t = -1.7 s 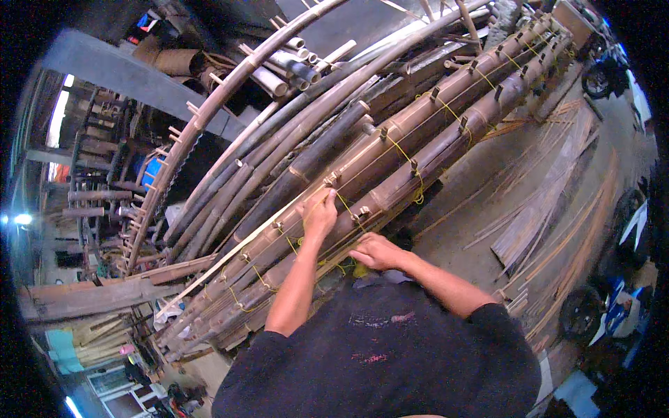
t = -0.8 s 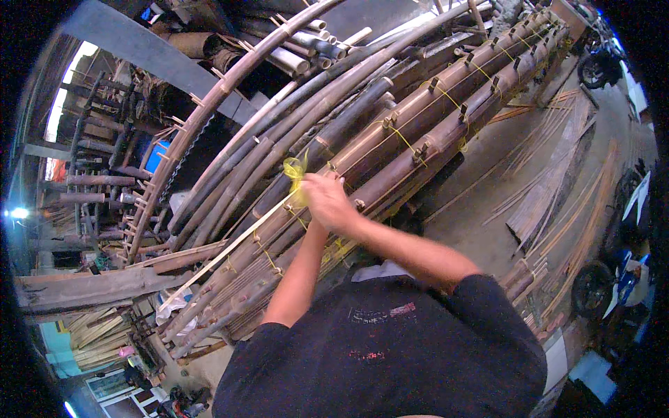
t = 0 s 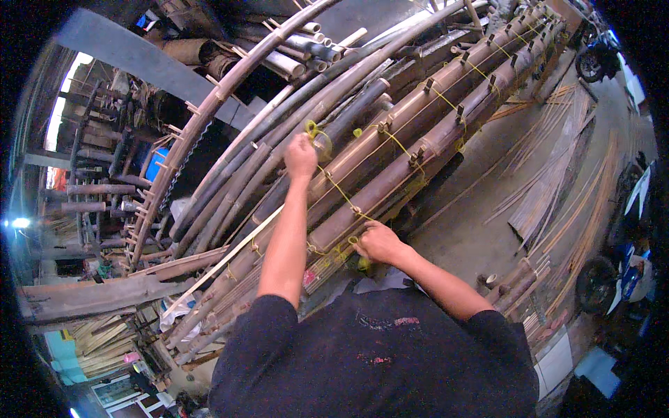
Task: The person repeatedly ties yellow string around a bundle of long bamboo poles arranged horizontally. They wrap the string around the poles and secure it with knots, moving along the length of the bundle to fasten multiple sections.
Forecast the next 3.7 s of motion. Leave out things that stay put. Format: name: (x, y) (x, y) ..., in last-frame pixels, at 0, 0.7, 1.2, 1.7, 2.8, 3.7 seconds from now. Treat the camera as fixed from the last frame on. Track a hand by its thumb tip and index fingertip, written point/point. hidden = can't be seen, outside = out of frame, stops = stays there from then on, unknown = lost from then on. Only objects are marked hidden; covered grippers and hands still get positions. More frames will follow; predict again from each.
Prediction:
yellow string: (317, 250) (225, 249) (306, 238) (311, 225) (311, 225) hidden
yellow string: (256, 262) (256, 262) (256, 262) (269, 264) (255, 263) (210, 224)
left hand: (307, 135)/(309, 137) (299, 225)/(292, 215) (290, 214)/(296, 215) (256, 208)/(259, 210) (235, 211)/(244, 211) (156, 167)/(157, 171)
right hand: (360, 249)/(368, 246) (250, 230)/(269, 226) (309, 276)/(321, 276) (293, 301)/(291, 293) (284, 277)/(288, 289) (375, 263)/(371, 259)

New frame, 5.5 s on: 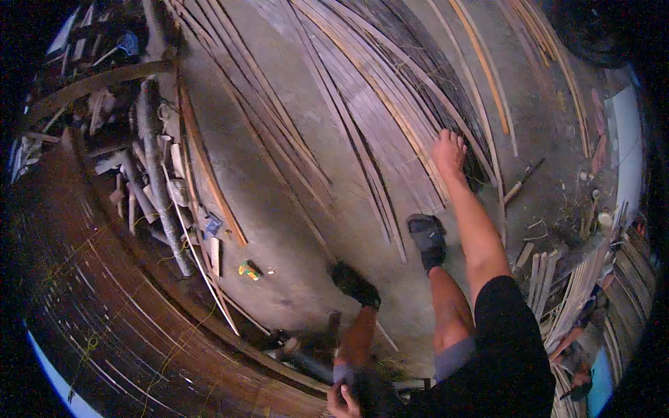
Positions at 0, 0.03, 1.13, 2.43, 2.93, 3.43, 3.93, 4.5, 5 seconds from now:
left hand: (341, 388)/(343, 384) (341, 388)/(342, 383) outside unknown

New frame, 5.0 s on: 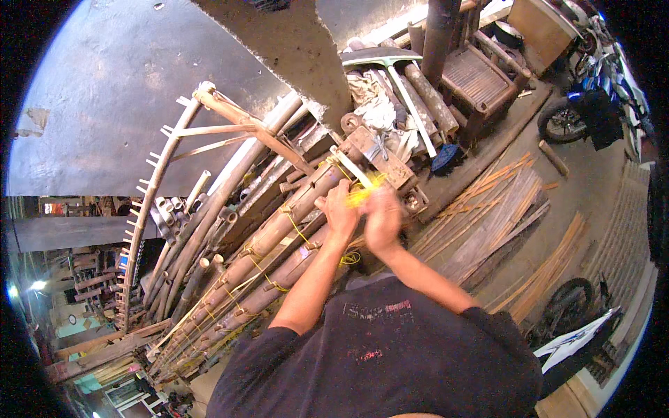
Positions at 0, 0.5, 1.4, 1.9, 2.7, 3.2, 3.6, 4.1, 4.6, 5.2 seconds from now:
yellow string: (361, 193) (321, 212) (349, 177) stops
yellow string: (267, 276) (267, 276) (258, 284) (248, 275) (283, 256) (258, 274) stops
yellow string: (232, 303) (232, 303) (232, 303) (232, 303) (232, 303) (231, 302) (202, 307) (241, 309) (234, 297) (234, 297)
yellow string: hidden hidden hidden (214, 314) (214, 314) (214, 314) (214, 314) (216, 315) (217, 315) (215, 339)
left hand: (356, 192)/(350, 188) (348, 189)/(349, 188) (260, 264)/(257, 257) (269, 264)/(272, 260) (232, 216)/(238, 218) (248, 290)/(240, 281) (236, 291)/(240, 287) (219, 248)/(221, 246) (224, 309)/(218, 298) (216, 308)/(219, 304)
right hand: (367, 203)/(359, 207) (338, 208)/(350, 207) (299, 287)/(292, 295) (229, 245)/(242, 239) (449, 329)/(449, 318) (225, 312)/(229, 307) (201, 300)/(215, 296) (308, 321)/(308, 329) (239, 320)/(234, 322) (222, 341)/(235, 339)

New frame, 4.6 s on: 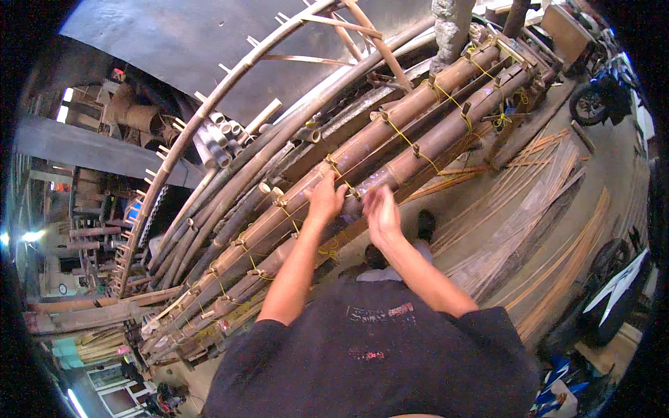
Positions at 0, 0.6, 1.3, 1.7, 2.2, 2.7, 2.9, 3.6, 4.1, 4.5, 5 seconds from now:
yellow string: (345, 183) (327, 226) (345, 184) (350, 188) (356, 198) (355, 187) (349, 184) (337, 167) (339, 180) stops
yellow string: (291, 219) (291, 219) (291, 219) (291, 219) (291, 219) (291, 219) (291, 219) (291, 219) (239, 219) (291, 228) (294, 222)
left hand: (342, 188)/(334, 174) (336, 179)/(336, 180) (213, 137)/(215, 135) (247, 192)/(248, 189) (327, 162)/(330, 162) (318, 119)/(319, 118) (317, 130)/(318, 127) (217, 183)/(222, 174) (296, 220)/(293, 213) (291, 218)/(293, 220) (278, 171)/(280, 170)
right hand: (383, 188)/(371, 193) (342, 229)/(360, 230) (424, 218)/(417, 224) (383, 244)/(376, 249) (405, 244)/(396, 249) (412, 239)/(404, 247) (407, 237)/(400, 244) (342, 249)/(332, 253) (255, 221)/(266, 218) (288, 263)/(303, 263) (340, 244)/(329, 252)

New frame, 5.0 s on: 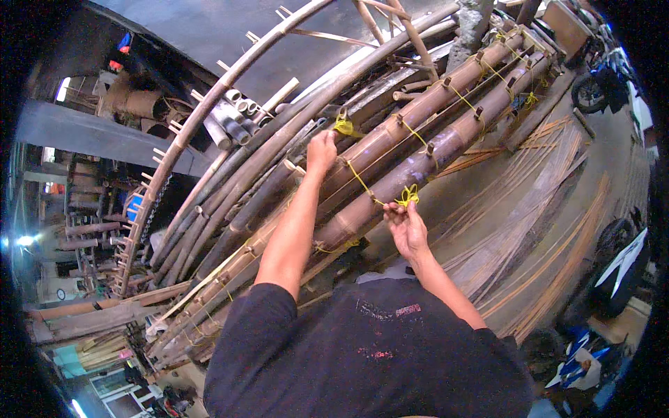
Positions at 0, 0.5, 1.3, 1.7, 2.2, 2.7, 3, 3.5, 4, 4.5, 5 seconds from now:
yellow string: (326, 249) (311, 230) (304, 238) (299, 232) stops
yellow string: hidden hidden (258, 269) (257, 279) (257, 291) (245, 275) (200, 296) (217, 274) (254, 271) stops
yellow string: hidden hidden hidden hidden (219, 306) (219, 306) hidden hidden hidden (236, 299) (220, 307)
left hand: (331, 131)/(331, 131) (302, 169)/(298, 165) (298, 218)/(301, 217) (280, 177)/(279, 175) (268, 260)/(262, 252) (271, 255)/(267, 246) (268, 258)/(262, 251) (260, 256)/(263, 251) (243, 212)/(246, 211) (238, 287)/(233, 280) (233, 281)/(237, 278)
right hand: (408, 205)/(396, 214) (354, 244)/(341, 251) (304, 275)/(317, 272) (304, 284)/(318, 278) (254, 284)/(251, 289) (244, 288)/(252, 284) (197, 299)/(210, 297) (222, 271)/(236, 273) (275, 307)/(287, 305) (231, 311)/(228, 309) (223, 317)/(235, 317)

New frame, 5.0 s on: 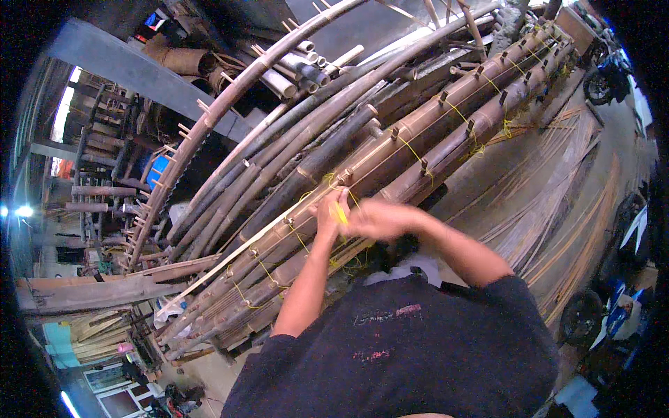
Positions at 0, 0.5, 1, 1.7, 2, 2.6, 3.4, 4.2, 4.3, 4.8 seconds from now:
yellow string: (341, 212) (357, 201) (357, 196) (357, 196) (357, 196) (357, 196) (357, 196) (357, 196) (357, 196) hidden
yellow string: hidden hidden (260, 261) (260, 261) (260, 261) (203, 281) (261, 265) (261, 264) (261, 264) hidden
yellow string: hidden hidden (238, 293) (238, 293) (238, 293) (238, 293) (238, 293) (190, 269) (194, 273) (238, 285)
left hand: (346, 191)/(347, 192) (330, 150)/(329, 151) (307, 233)/(300, 223) (288, 206)/(294, 209) (288, 184)/(284, 186) (253, 259)/(262, 250) (255, 211)/(255, 208) (248, 272)/(251, 269) (246, 273)/(247, 273) (233, 234)/(234, 234)
right hand: (347, 225)/(361, 227) (378, 233)/(373, 235) (314, 243)/(307, 243) (310, 287)/(323, 286) (409, 242)/(397, 238) (220, 259)/(236, 265) (281, 302)/(285, 296) (220, 259)/(234, 257) (210, 271)/(223, 281) (260, 316)/(268, 322)

